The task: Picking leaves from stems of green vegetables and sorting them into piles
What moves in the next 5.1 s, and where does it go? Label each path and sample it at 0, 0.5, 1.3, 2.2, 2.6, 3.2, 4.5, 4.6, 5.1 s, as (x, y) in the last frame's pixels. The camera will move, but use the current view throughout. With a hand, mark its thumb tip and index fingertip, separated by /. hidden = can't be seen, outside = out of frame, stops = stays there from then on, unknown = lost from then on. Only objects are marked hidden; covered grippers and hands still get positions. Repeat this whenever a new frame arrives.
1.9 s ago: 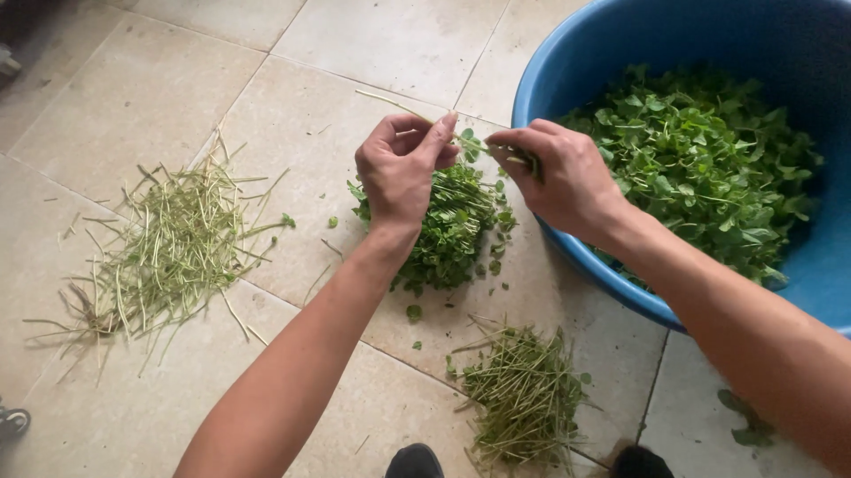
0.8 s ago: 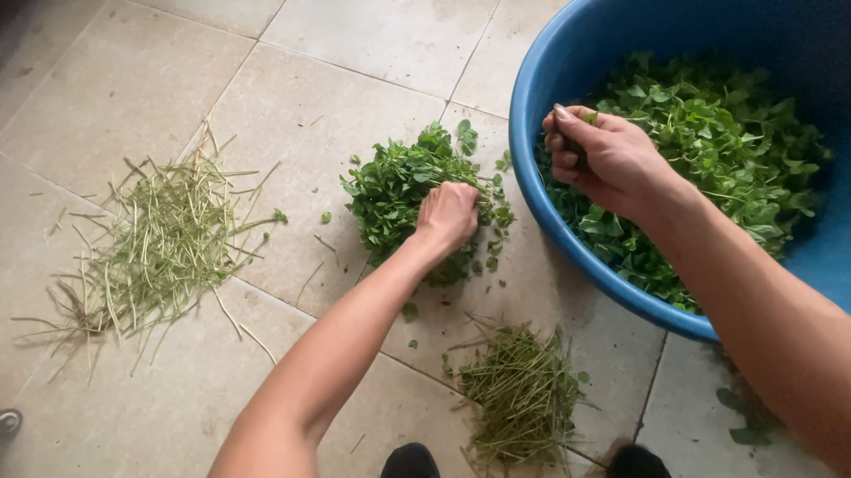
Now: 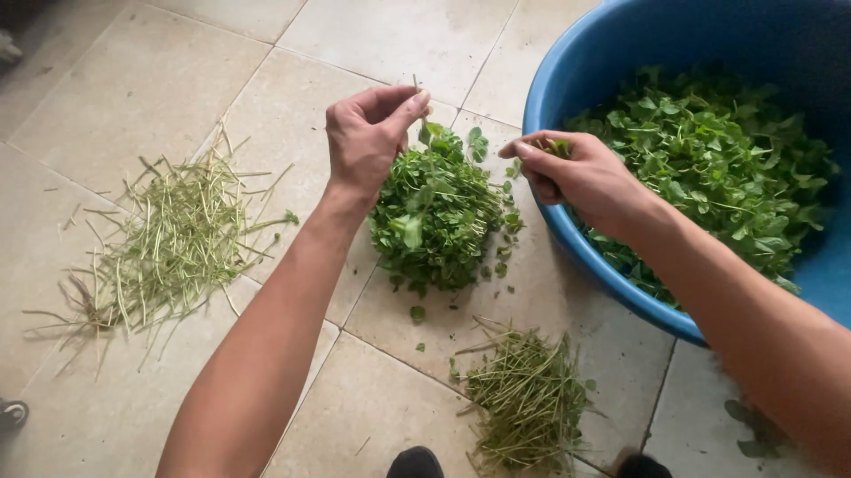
handful of picked green leaves: (553, 149) (518, 152) (519, 160) (537, 193) (565, 141) (525, 164) (585, 168) (571, 170) (538, 157)
leafy green sprig: (424, 153) (474, 186) (502, 201) (455, 147) (450, 140) (458, 137) hidden hidden hidden
leafy green sprig: hidden hidden hidden hidden hidden hidden hidden (456, 182) (487, 175)
left hand: (422, 101)/(421, 93) (468, 129)/(457, 121) (476, 135)/(460, 127) (380, 92)/(370, 98) (392, 96)/(384, 101) (431, 109)/(420, 120) (451, 182)/(457, 190) (453, 169)/(458, 170) (489, 186)/(488, 179)
right hand: (521, 149)/(501, 157) (472, 152)/(473, 153) (483, 156)/(483, 160) (501, 183)/(508, 194) (527, 130)/(531, 149) (499, 155)/(496, 153) (579, 104)/(557, 152) (555, 127)/(550, 160) (491, 150)/(491, 157)

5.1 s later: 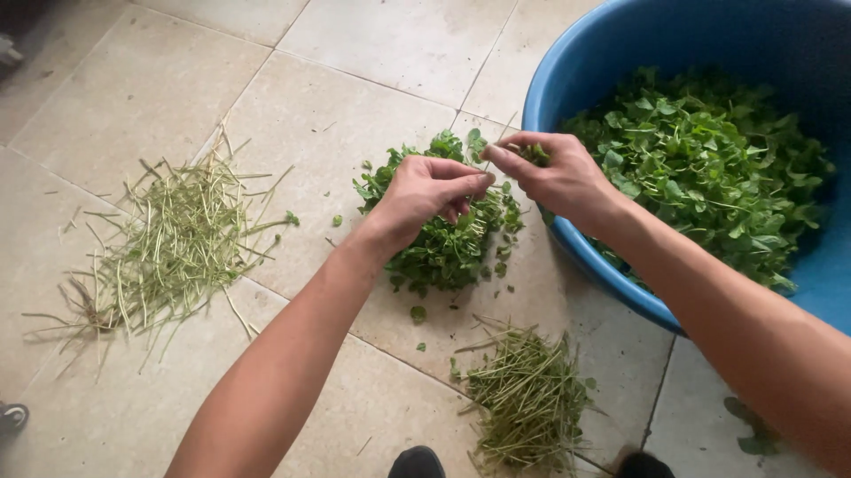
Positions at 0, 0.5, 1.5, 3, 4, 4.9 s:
handful of picked green leaves: (533, 154) (522, 175) (570, 169) (532, 172) (516, 164) (506, 173)
leafy green sprig: (484, 173) (464, 166) (484, 319) hidden hidden hidden
leafy green sprig: hidden hidden hidden (430, 155) (451, 151) (454, 152)
left hand: (486, 183)/(485, 176) (463, 148)/(457, 149) (486, 290)/(491, 288) (421, 128)/(419, 128) (458, 150)/(450, 140) (458, 150)/(450, 141)
right hand: (487, 147)/(487, 154) (487, 187)/(483, 179) (556, 126)/(552, 138) (486, 164)/(479, 176) (490, 164)/(480, 176) (471, 180)/(465, 190)

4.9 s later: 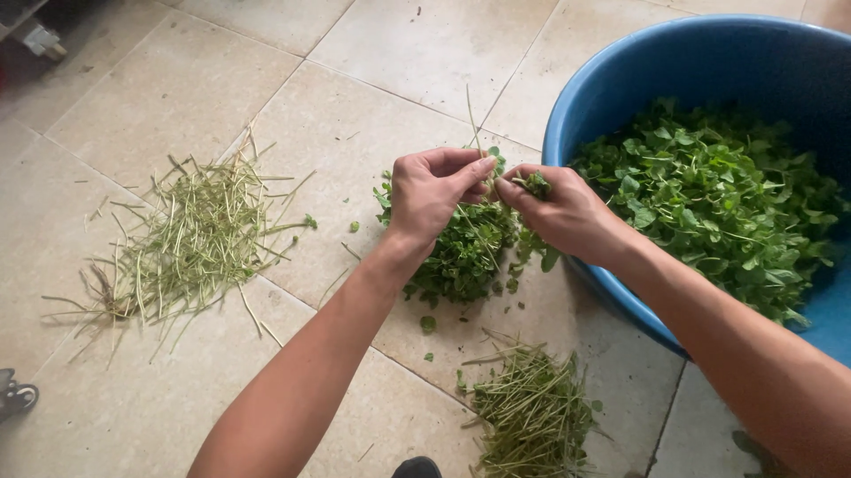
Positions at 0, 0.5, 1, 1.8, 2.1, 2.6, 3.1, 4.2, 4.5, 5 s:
handful of picked green leaves: (533, 185) (541, 184) (591, 184) (642, 174) (615, 167) (566, 175) (538, 205) (549, 189) (563, 198) (562, 187)
leafy green sprig: (484, 162) (480, 156) (510, 293) hidden hidden hidden hidden hidden hidden hidden
leafy green sprig: hidden hidden hidden hidden (489, 180) (510, 194) (495, 190) (506, 183) (489, 177) (514, 171)
left hand: (489, 160)/(480, 151) (477, 137)/(464, 139) (517, 292)/(517, 277) (460, 207)/(458, 223) (488, 176)/(500, 172) (512, 201)/(514, 191) (498, 181)/(487, 174) (501, 162)/(493, 157) (466, 144)/(462, 145) (506, 142)/(502, 142)
right hand: (498, 189)/(492, 199) (503, 188)/(498, 205) (584, 136)/(574, 147) (636, 123)/(623, 149) (574, 159)/(572, 173) (526, 177)/(531, 178) (508, 212)/(500, 206) (518, 194)/(512, 195) (526, 205)/(521, 211) (531, 186)/(524, 198)

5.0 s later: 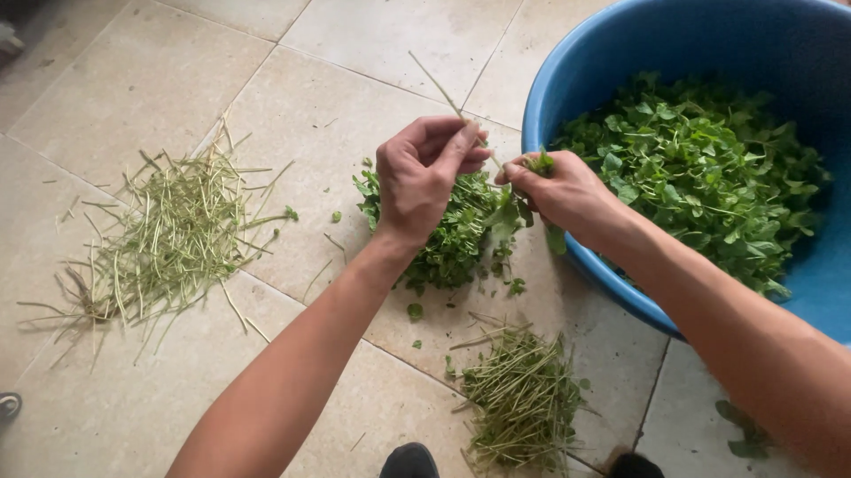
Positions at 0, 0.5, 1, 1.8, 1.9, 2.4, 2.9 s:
handful of picked green leaves: (539, 166) (593, 150) (598, 148) (530, 161) (526, 159) (529, 167) (590, 132)
leafy green sprig: (488, 151) (507, 360) hidden hidden hidden hidden hidden
leafy green sprig: hidden hidden (501, 232) (491, 193) (488, 194) (491, 190) (460, 156)
left hand: (477, 122)/(474, 122) (499, 363)/(500, 359) (507, 230)/(507, 237) (487, 205)/(480, 206) (483, 206)/(479, 206) (483, 198)/(484, 189) (454, 178)/(449, 178)
right hand: (508, 166)/(501, 179) (575, 111)/(569, 131) (573, 115)/(569, 136) (472, 169)/(478, 157) (470, 164)/(474, 161) (478, 184)/(482, 187) (558, 143)/(559, 161)

